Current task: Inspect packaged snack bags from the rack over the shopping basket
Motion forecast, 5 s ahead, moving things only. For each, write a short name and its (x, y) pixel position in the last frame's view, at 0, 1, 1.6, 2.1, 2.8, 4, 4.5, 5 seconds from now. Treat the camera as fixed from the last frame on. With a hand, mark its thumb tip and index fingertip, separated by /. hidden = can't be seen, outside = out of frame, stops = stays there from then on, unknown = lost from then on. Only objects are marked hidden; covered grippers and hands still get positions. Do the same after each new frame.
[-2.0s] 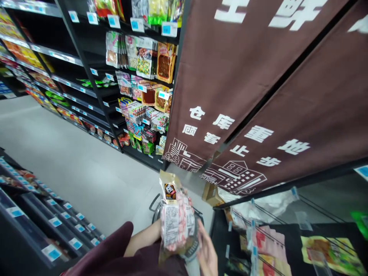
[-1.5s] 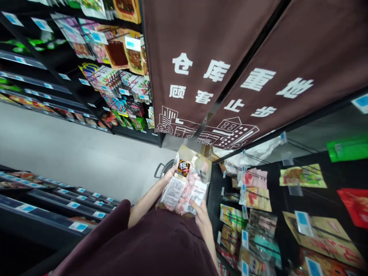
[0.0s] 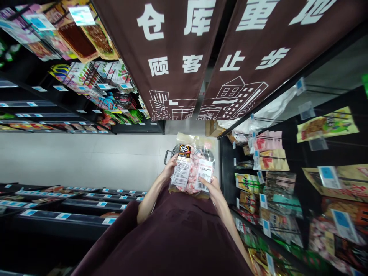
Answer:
left hand: (178, 164)/(183, 152) (188, 171)/(184, 154) (185, 166)/(183, 153) (185, 163)/(184, 154) (186, 169)/(183, 154) (185, 169)/(182, 154) (186, 167)/(183, 156) (186, 165)/(182, 155)

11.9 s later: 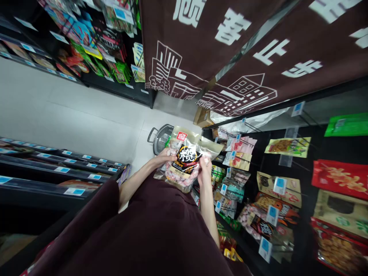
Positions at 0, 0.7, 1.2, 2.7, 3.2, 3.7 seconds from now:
clear and tan bag of pink mini sausages: (185, 159) (202, 163) (225, 182) (251, 226) (254, 230) (252, 230)
left hand: (177, 159)/(179, 157) (195, 158)/(190, 156) (226, 167)/(222, 162) (261, 223)/(257, 221) (266, 228)/(261, 223) (268, 232)/(260, 227)
right hand: (199, 158)/(200, 155) (222, 168)/(214, 175) (235, 187)/(223, 184) (247, 256)/(242, 251) unknown

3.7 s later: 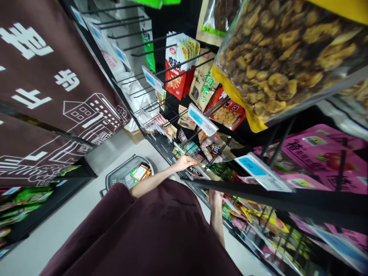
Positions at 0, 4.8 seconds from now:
clear and tan bag of pink mini sausages: (197, 173) (226, 155)
left hand: (198, 163)/(197, 164) (140, 194)/(139, 195)

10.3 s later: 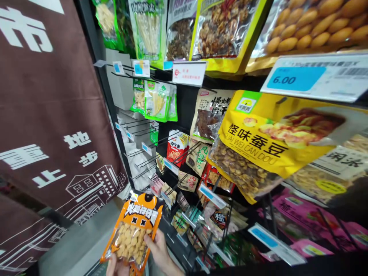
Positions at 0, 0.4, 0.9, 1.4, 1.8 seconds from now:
orange snack bag with clear window: (133, 232) (140, 229) (144, 231) (143, 231) (145, 234)
left hand: (116, 249)/(122, 236) (120, 255)/(122, 239) (123, 260)/(129, 242) (120, 264)/(127, 248) (122, 265)/(128, 250)
right hand: (144, 242)/(145, 227) (152, 231)/(150, 224) (144, 256)/(148, 238) (142, 257)/(144, 243) (144, 268)/(144, 249)

